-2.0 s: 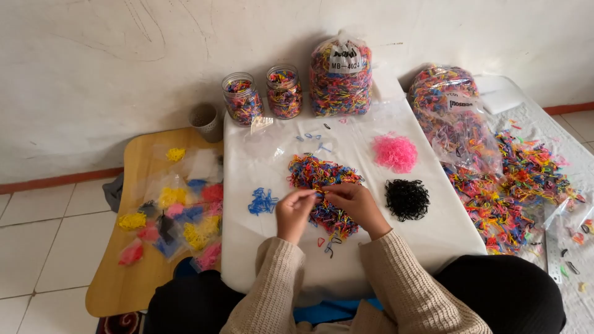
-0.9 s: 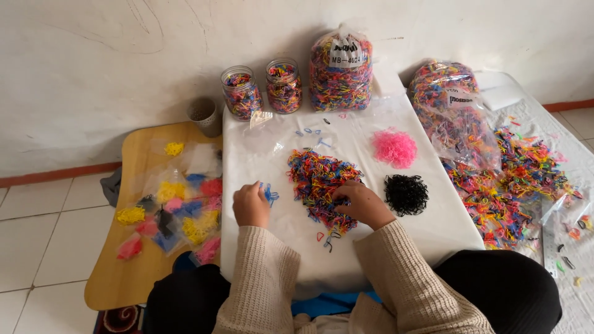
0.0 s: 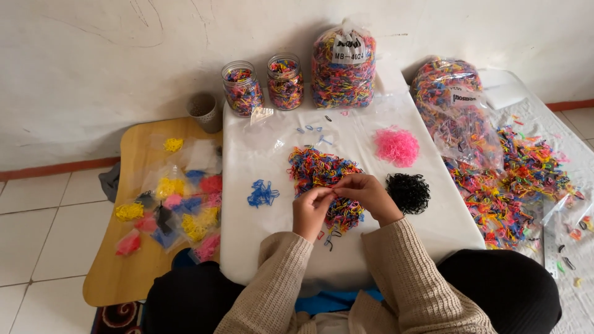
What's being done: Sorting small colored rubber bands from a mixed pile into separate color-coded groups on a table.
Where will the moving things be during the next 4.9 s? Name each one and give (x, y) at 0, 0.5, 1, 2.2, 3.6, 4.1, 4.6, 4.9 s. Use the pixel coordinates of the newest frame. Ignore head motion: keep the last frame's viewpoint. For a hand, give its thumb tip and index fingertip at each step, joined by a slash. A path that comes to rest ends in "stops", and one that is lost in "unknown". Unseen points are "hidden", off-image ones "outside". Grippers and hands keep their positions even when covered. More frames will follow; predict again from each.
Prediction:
blue rubber band: (331, 190) (331, 192) (330, 194) (256, 187) hidden hidden hidden hidden
left hand: (335, 195)/(334, 190) (334, 206)/(330, 204) (329, 196)/(328, 194) (254, 190)/(255, 183) (335, 195)/(333, 180) (332, 190)/(335, 185) (255, 188)/(249, 183) (282, 188)/(279, 178)
right hand: (331, 191)/(331, 188) (344, 197)/(338, 196) (345, 195)/(342, 194) (346, 189)/(346, 192) (344, 191)/(343, 196) (330, 198)/(327, 193) (364, 218)/(370, 220) (358, 208)/(362, 213)

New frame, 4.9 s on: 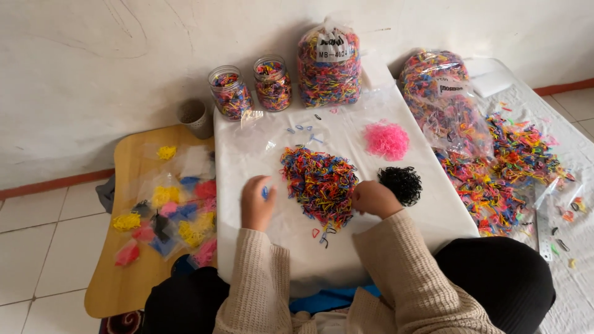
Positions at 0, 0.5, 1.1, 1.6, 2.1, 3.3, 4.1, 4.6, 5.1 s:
blue rubber band: hidden hidden hidden hidden hidden (336, 184) (248, 189) hidden hidden
left hand: (274, 189)/(270, 179) (339, 200)/(333, 188) (337, 200)/(331, 188) (329, 200)/(327, 197) (251, 205)/(244, 198) (333, 195)/(329, 181) (244, 193)/(246, 188) (280, 188)/(268, 168) (312, 192)/(321, 187)
right hand: (351, 204)/(356, 209) (339, 193)/(338, 192) (332, 196)/(334, 195) (331, 193)/(328, 187) (360, 199)/(360, 192) (342, 185)/(338, 180) (356, 201)/(354, 194) (354, 190)/(350, 185) (333, 196)/(325, 180)

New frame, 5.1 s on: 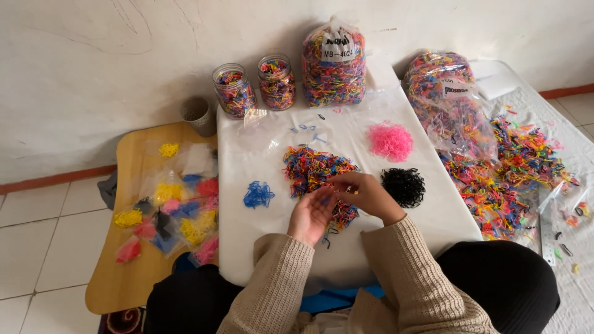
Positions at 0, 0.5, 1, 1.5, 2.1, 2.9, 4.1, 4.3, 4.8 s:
left hand: (315, 192)/(324, 187) (236, 186)/(234, 187) (309, 187)/(302, 170) (322, 213)/(320, 195) (301, 198)/(307, 193) (311, 196)/(314, 194) (306, 194)/(311, 190) (314, 198)/(309, 190) (318, 193)/(317, 190)
right hand: (336, 196)/(328, 180) (334, 174)/(327, 170) (322, 197)/(316, 191) (299, 176)/(295, 164) (328, 175)/(324, 161) (336, 180)/(331, 177) (334, 188)/(333, 183) (334, 190)/(331, 186) (327, 192)/(321, 188)

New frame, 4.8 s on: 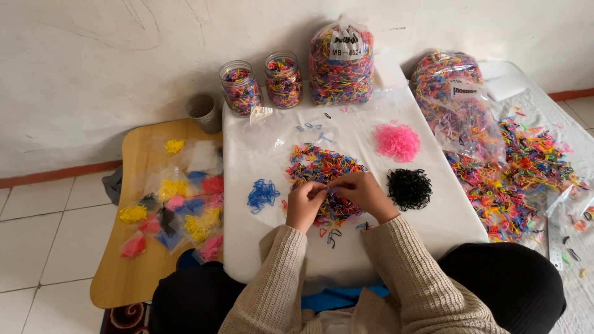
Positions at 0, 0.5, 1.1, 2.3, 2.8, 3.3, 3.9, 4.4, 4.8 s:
small bunch of blue rubber bands: (329, 189) (331, 188) (327, 192) (258, 186) hidden hidden hidden hidden hidden
left hand: (326, 192)/(326, 188) (328, 192)/(322, 189) (320, 183)/(332, 181) (262, 180)/(256, 174) (278, 183)/(272, 176) (327, 200)/(326, 192) (320, 197)/(320, 196) (326, 191)/(321, 191) (328, 190)/(323, 188)
right hand: (336, 191)/(330, 187) (337, 188)/(333, 185) (329, 191)/(325, 187) (335, 192)/(330, 191) (335, 198)/(332, 192) (346, 185)/(342, 182) (339, 190)/(337, 190) (343, 181)/(341, 184) (341, 184)/(340, 180)

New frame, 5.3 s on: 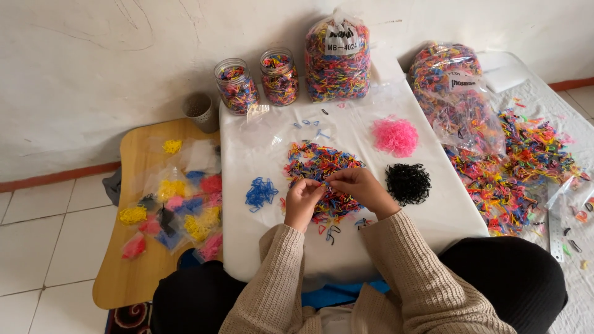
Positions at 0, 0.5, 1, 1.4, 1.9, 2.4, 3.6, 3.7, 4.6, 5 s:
small bunch of blue rubber bands: (326, 184) (320, 188) (314, 191) (264, 188) hidden hidden hidden hidden hidden hidden
left hand: (324, 188)/(321, 186) (317, 194)/(323, 184) (307, 179)/(321, 175) (254, 174)/(259, 169) (308, 188)/(309, 186) (317, 186)/(318, 186) (322, 186)/(321, 181) (320, 185)/(321, 179) (316, 161)/(314, 164) (321, 161)/(319, 160)
right hand: (332, 184)/(328, 181) (338, 179)/(336, 175) (335, 182)/(327, 176) (336, 205)/(335, 200) (342, 184)/(340, 184) (331, 185)/(328, 183) (321, 185)/(322, 185) (328, 181)/(328, 182) (340, 175)/(341, 170) (334, 174)/(337, 175)

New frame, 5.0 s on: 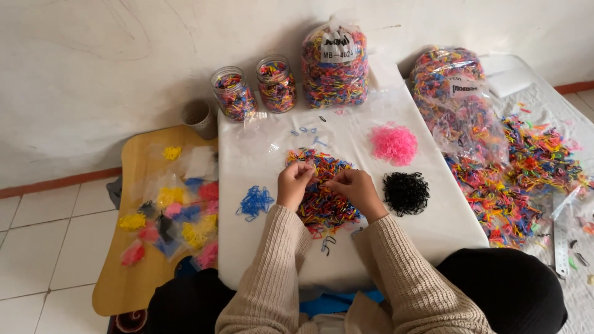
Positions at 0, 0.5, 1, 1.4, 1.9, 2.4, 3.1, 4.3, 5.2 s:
small bunch of blue rubber bands: hidden hidden hidden (321, 190) (312, 193) (244, 197) hidden hidden hidden
left hand: (315, 170)/(313, 170) (315, 187)/(312, 183) (320, 192)/(318, 187) (316, 190)/(317, 186) (303, 187)/(310, 182) (250, 185)/(248, 180) (323, 227)/(314, 204) (322, 207)/(322, 205) (315, 197)/(320, 196)
right hand: (328, 184)/(331, 185) (331, 189)/(330, 181) (334, 190)/(327, 181) (325, 187)/(318, 182) (320, 190)/(309, 182) (343, 182)/(334, 175) (330, 194)/(322, 187) (351, 183)/(343, 179) (335, 189)/(333, 182)

